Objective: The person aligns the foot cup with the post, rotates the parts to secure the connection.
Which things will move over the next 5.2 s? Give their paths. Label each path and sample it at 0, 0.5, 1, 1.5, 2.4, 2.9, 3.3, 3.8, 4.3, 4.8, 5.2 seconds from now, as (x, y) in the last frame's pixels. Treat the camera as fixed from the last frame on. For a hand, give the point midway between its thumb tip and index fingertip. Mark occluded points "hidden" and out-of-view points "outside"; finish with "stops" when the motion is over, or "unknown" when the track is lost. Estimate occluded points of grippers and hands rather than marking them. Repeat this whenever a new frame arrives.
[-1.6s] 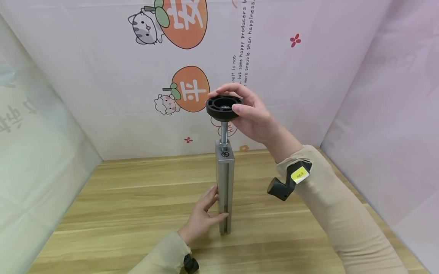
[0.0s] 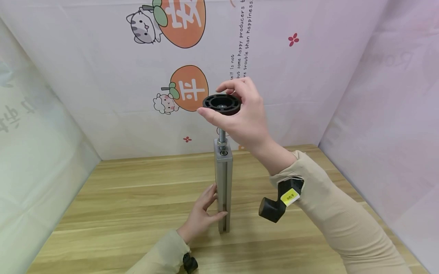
right hand: (214, 104) (222, 98) (225, 93) (229, 94) (228, 96) (228, 100) (224, 102) (219, 104) (215, 106) (214, 104) (220, 100)

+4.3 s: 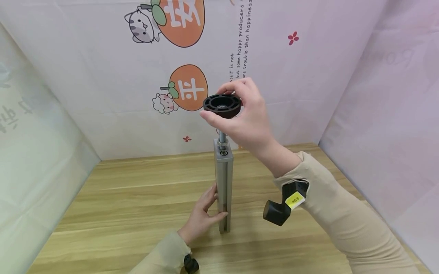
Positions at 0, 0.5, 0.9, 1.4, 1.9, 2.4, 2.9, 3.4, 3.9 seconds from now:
right hand: (215, 106) (214, 104) (219, 99) (232, 89) (227, 93) (231, 97) (230, 99) (225, 106) (219, 110)

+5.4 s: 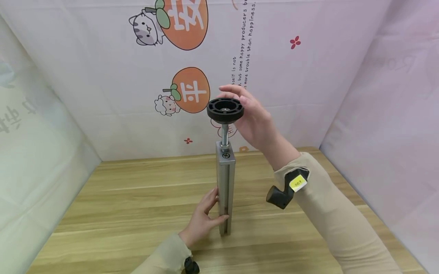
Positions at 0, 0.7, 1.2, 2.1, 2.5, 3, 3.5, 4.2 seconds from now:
right hand: (231, 94) (233, 97) (230, 100) (225, 109) (221, 111) (215, 112) (213, 109) (230, 97)

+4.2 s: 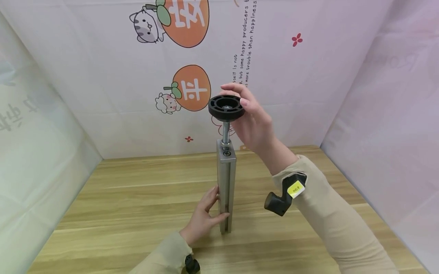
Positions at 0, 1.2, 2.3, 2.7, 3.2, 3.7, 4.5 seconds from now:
right hand: (232, 95) (234, 100) (220, 111) (218, 108) (214, 107) (225, 100) (229, 98)

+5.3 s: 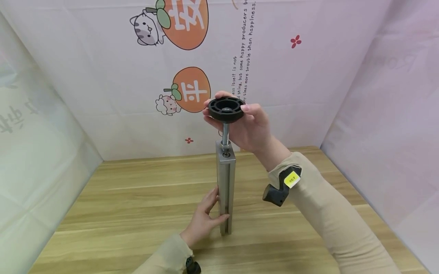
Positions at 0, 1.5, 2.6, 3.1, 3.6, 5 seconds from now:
right hand: (232, 105) (226, 106) (231, 102) (234, 92) (234, 100) (234, 106)

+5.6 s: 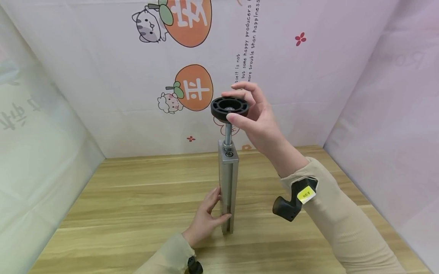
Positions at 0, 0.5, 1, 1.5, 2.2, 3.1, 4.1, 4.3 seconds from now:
right hand: (235, 103) (230, 102) (228, 102) (224, 104) (236, 103) (239, 103) (237, 101) (234, 103)

